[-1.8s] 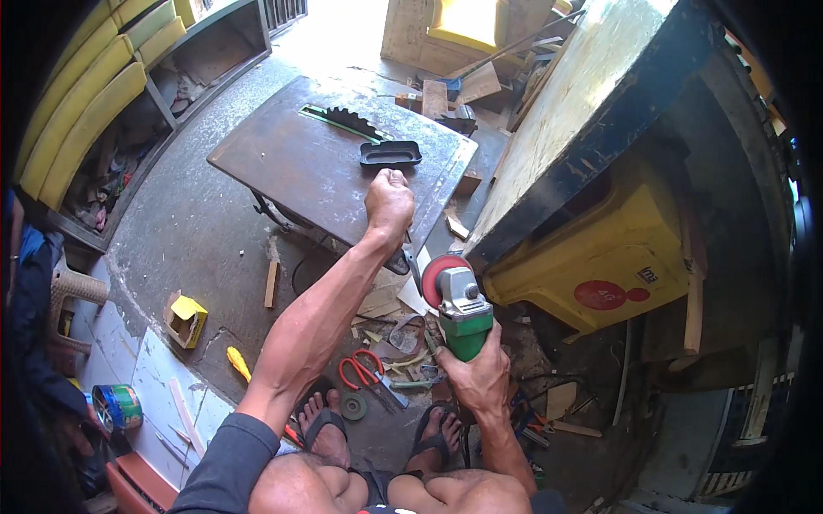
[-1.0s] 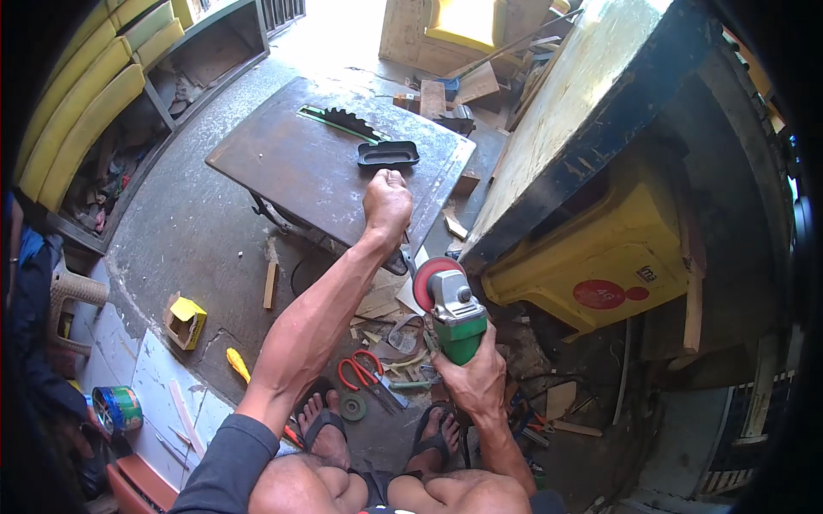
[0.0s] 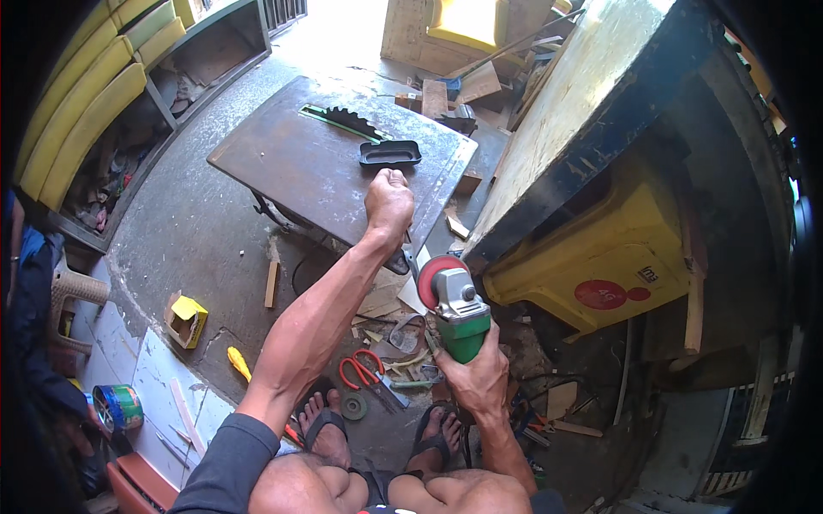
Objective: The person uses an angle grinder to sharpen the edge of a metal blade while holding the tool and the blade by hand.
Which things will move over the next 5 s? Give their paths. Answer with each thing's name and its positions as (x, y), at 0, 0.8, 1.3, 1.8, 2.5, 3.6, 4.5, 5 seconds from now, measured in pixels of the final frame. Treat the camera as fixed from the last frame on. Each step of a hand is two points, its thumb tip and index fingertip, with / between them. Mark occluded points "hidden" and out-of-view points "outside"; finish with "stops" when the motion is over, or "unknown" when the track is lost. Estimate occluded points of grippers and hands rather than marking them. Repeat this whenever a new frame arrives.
green angle grinder with red disc: (459, 310) (458, 340) (454, 337) (468, 317) (457, 320) (457, 317) stops
left hand: (396, 168)/(404, 185) (403, 168)/(409, 184) (403, 167)/(410, 185) (413, 168)/(417, 185) (418, 168)/(421, 187) stops
right hand: (440, 348)/(481, 313) (446, 382)/(481, 342) (444, 380)/(479, 339) (453, 359)/(491, 318) (447, 359)/(481, 316) (446, 359)/(480, 315) stops

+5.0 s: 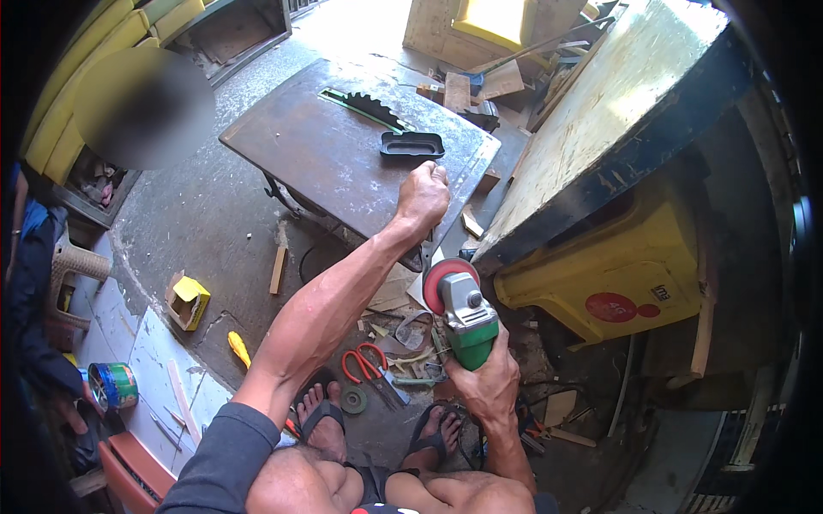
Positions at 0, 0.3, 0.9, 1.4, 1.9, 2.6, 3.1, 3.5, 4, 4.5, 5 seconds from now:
green angle grinder with red disc: (467, 315) (468, 311) (471, 307) (466, 315) (482, 328) (451, 347) (455, 340) (457, 341) (454, 337) stops
right hand: (453, 355)/(492, 315) (450, 352)/(491, 312) (450, 348)/(490, 311) (450, 355)/(489, 315) (461, 368)/(501, 332) (442, 390)/(477, 345) (447, 383)/(481, 339) (446, 383)/(480, 341) (444, 379)/(479, 334) (446, 374)/(481, 332) (440, 378)/(476, 341)

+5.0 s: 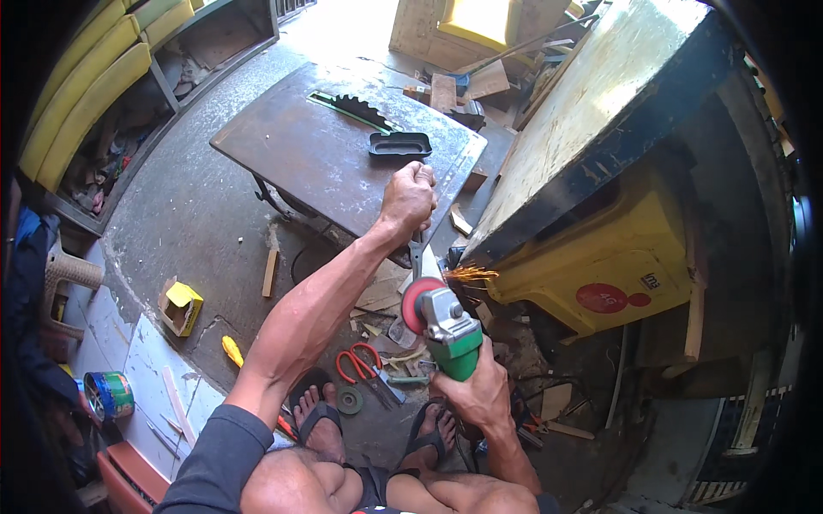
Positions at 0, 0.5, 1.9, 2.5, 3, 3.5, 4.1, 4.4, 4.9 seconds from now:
green angle grinder with red disc: (449, 329) (452, 324) (479, 354) (475, 354) (473, 355) (474, 353) (478, 335) (458, 315) (449, 304)
metal scissor blade: (415, 248) (416, 248) (379, 267) (380, 268) (381, 268) (388, 268) stops
left hand: (430, 166)/(434, 183) (430, 164)/(433, 182) (332, 257)/(323, 259) (344, 271)/(332, 267) (346, 277)/(339, 274) (379, 294)/(375, 292) (377, 291)/(385, 311) (374, 284)/(379, 308) (374, 284)/(374, 308)
right hand: (436, 373)/(470, 336) (439, 368)/(474, 327) (460, 392)/(490, 367) (457, 392)/(486, 369) (456, 393)/(486, 369) (457, 392)/(486, 366) (457, 377)/(490, 349) (443, 359)/(481, 321) (435, 347)/(471, 307)

